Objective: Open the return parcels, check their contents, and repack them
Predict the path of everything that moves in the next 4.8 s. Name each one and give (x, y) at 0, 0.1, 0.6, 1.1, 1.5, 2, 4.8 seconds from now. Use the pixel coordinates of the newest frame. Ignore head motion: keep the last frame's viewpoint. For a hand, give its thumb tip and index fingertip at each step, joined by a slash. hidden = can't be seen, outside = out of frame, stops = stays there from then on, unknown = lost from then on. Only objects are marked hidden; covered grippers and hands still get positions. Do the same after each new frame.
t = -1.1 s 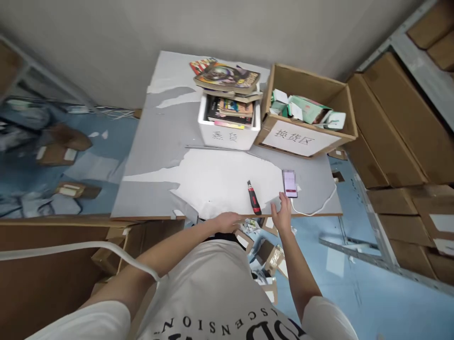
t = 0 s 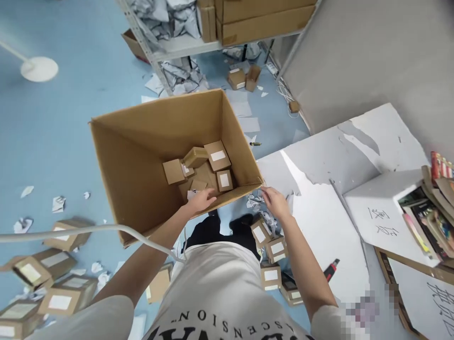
small taped cardboard parcel: (195, 157) (195, 157) (195, 157) (195, 157) (194, 157) (195, 159) (199, 174)
left hand: (215, 199)/(215, 191) (198, 200)/(198, 194) (183, 197)/(183, 194) (189, 180)/(188, 179) (201, 161)/(196, 153) (203, 164)/(200, 157) (168, 204)/(150, 178)
right hand: (263, 195)/(259, 190) (247, 187)/(244, 181) (225, 177)/(224, 174) (221, 176)/(220, 176) (221, 182)/(219, 182) (207, 164)/(204, 154) (224, 186)/(222, 170)

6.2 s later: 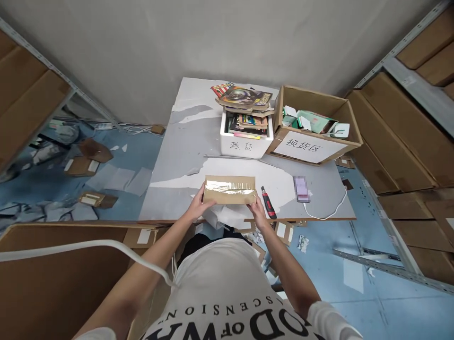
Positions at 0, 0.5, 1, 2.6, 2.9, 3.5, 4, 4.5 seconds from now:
left hand: (216, 202)/(207, 180) (219, 194)/(213, 177) (215, 199)/(216, 192) unknown
right hand: (252, 204)/(253, 190) (247, 199)/(252, 188) (246, 203)/(248, 193) (243, 212)/(244, 204) (245, 203)/(246, 203) (245, 192)/(248, 198) (247, 203)/(246, 198) (245, 193)/(246, 194)

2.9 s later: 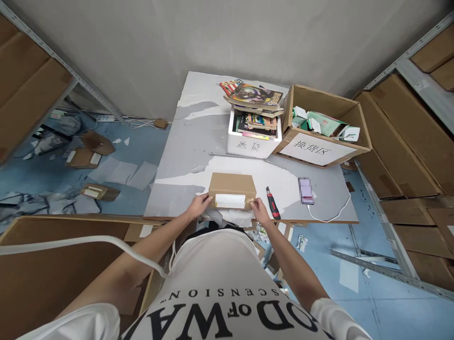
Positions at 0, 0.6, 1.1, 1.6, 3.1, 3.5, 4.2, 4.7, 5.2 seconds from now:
red and black utility knife: (273, 204) (273, 204) (273, 204) (273, 204) (273, 204) (273, 204) (271, 199) (232, 184) (230, 183)
left hand: (213, 198)/(214, 197) (213, 186)/(211, 194) (214, 204)/(214, 195) (211, 189)/(210, 186) (214, 183)/(211, 193) (223, 192)/(224, 186) (233, 200)/(237, 198) stops
right hand: (251, 203)/(251, 203) (251, 192)/(254, 198) (252, 203)/(251, 198) (251, 193)/(252, 194) (252, 187)/(254, 193) (250, 187)/(253, 193) (271, 206)/(275, 199) (237, 189)/(227, 181) (239, 187)/(226, 181)

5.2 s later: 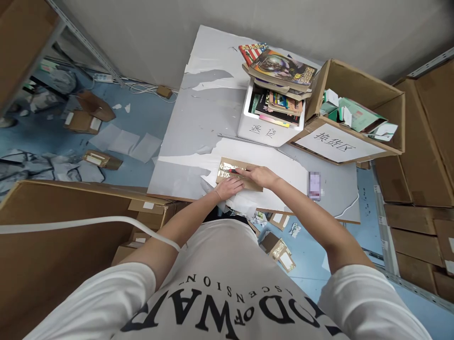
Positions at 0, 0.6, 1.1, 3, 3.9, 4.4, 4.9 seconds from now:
red and black utility knife: (239, 171) (254, 176) (279, 182) hidden (278, 166) (267, 154) (271, 195)
left hand: (238, 188)/(243, 188) (238, 187)/(243, 187) (239, 187)/(242, 187) (243, 190)/(243, 162) (226, 175)/(223, 176) (232, 191)/(228, 193) (236, 158)/(234, 151)
right hand: (248, 178)/(236, 170) (263, 178)/(249, 175) (300, 190)/(280, 181) unknown

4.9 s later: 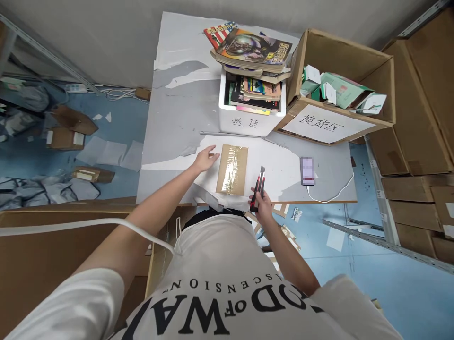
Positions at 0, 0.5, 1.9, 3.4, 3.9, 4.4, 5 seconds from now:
small taped cardboard parcel: (233, 170) (233, 169) (232, 168) (229, 169) (226, 167) (225, 169) (225, 164)
red and black utility knife: (258, 189) (254, 190) (263, 182) (269, 182) (269, 190) stops
left hand: (219, 156)/(217, 148) (221, 149)/(219, 149) (228, 183)/(228, 155) (226, 184)/(229, 172) (222, 191)/(227, 178) (221, 194)/(227, 179) (218, 189)/(225, 178)
right hand: (257, 190)/(256, 188) (255, 190)/(255, 186) (263, 184)/(264, 172) (267, 190)/(271, 181) (236, 171)/(237, 156) (239, 164)/(234, 158) (241, 149)/(239, 142)

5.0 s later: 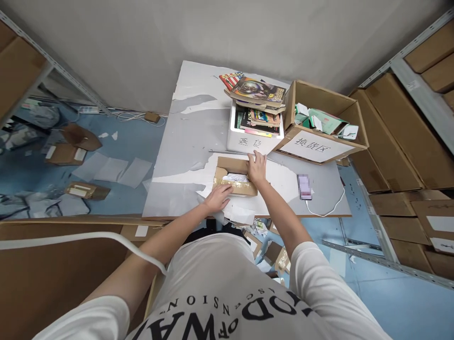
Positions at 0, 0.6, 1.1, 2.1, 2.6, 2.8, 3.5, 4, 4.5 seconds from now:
small taped cardboard parcel: (236, 177) (235, 180) (235, 180) (237, 181) (238, 183) (238, 183) (238, 184) (242, 183) (237, 181)
left hand: (229, 199)/(235, 188) (218, 193)/(222, 172) (217, 192)/(223, 174) (233, 188)/(235, 184) (222, 187)/(225, 184) (227, 184)/(232, 183) (227, 192)/(218, 168) (233, 190)/(229, 168) (232, 192)/(230, 175)
right hand: (249, 164)/(247, 158) (241, 196)/(243, 194) (254, 195)/(248, 190) (249, 191)/(244, 190) (256, 189)/(254, 189) (257, 189)/(254, 189) (253, 195)/(259, 180) (254, 188)/(251, 177) (236, 190)/(238, 179)

